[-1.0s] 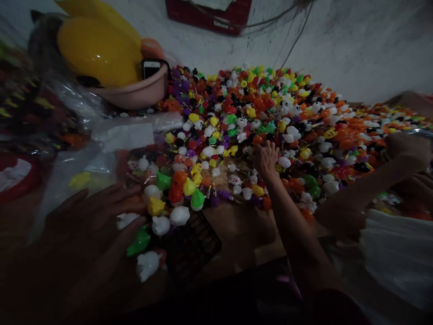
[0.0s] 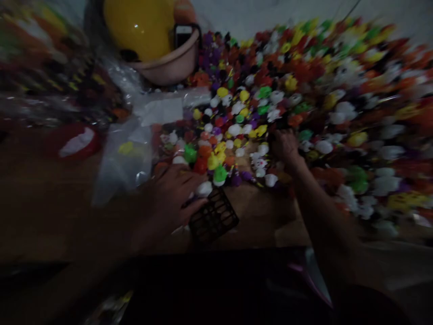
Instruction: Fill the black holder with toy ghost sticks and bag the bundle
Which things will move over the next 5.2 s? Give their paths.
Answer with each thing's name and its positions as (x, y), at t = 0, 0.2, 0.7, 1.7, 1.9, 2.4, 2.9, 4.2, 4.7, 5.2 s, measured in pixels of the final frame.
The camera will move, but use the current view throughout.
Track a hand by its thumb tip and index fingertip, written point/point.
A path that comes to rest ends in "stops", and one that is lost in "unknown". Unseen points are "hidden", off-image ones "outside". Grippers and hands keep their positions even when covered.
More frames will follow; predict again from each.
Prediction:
left hand: (204, 193)/(210, 179) (204, 191)/(209, 179) (201, 187)/(203, 184) (201, 187)/(203, 181) (203, 187)/(205, 182) (202, 186)/(204, 182) (200, 192)/(203, 182) (199, 188)/(202, 179) (202, 178)/(200, 168) (174, 228)/(173, 220)
right hand: (277, 140)/(274, 136) (280, 138)/(278, 133) (274, 136)/(270, 135) (269, 152)/(267, 155) (282, 134)/(275, 137) (261, 136)/(254, 133) (258, 128)/(253, 130) (204, 183)/(207, 175) (201, 178)/(204, 173) unknown

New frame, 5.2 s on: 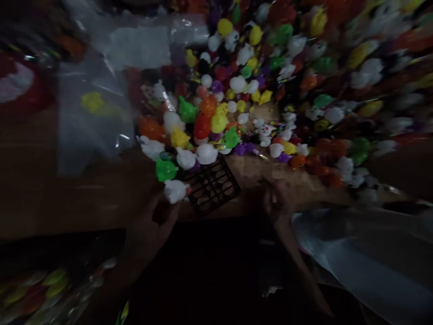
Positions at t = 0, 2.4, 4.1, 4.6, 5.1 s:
left hand: (174, 200)/(171, 192) (207, 217)/(198, 201) unknown

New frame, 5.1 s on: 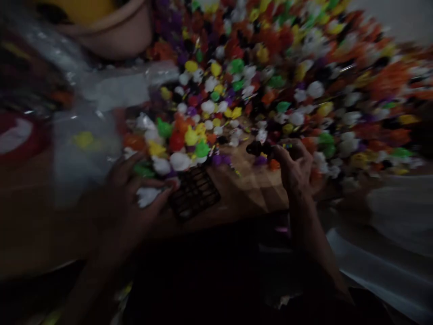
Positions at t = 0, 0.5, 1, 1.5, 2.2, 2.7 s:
black ghost stick: (259, 149) (218, 180) (217, 180) (198, 175) (189, 174) (193, 179)
right hand: (273, 142)/(276, 143) (230, 185)/(224, 179) (225, 186)/(223, 183) (191, 184)/(188, 187) (183, 181)/(183, 181) (186, 186)/(179, 179)

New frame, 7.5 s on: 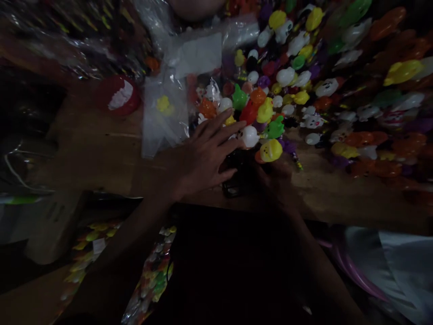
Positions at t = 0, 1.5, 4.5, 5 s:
yellow ghost stick: (270, 151) (260, 157) stops
left hand: (232, 165)/(242, 149) (246, 174)/(251, 152) (229, 168)/(238, 155) unknown
right hand: (252, 162)/(252, 159) (371, 126)/(371, 119) (243, 143)/(238, 151) (232, 151)/(231, 153)

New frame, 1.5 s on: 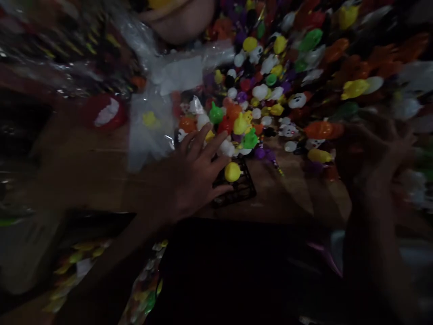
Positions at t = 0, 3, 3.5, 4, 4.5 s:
left hand: (225, 184)/(228, 163) (207, 179)/(215, 166) unknown
right hand: (331, 135)/(331, 128) (217, 156)/(215, 163) (208, 163)/(210, 165) (387, 144)/(369, 140) (361, 145)/(348, 136)

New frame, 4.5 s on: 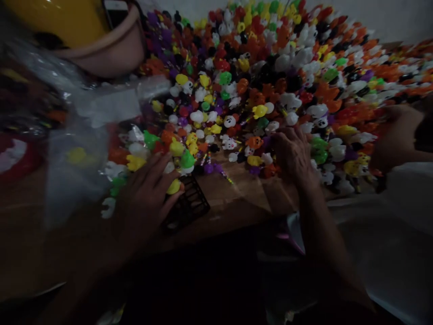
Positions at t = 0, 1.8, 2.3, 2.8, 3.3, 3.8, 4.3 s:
orange and purple toy stick: hidden (193, 179) (200, 184) (210, 192) (217, 166) (232, 187) hidden
white ghost stick with red marks: hidden hidden hidden hidden (252, 171) (234, 205) hidden
left hand: (179, 186)/(182, 174) (115, 176)/(126, 166) unknown
right hand: (276, 146)/(268, 140) (208, 188)/(206, 185) unknown

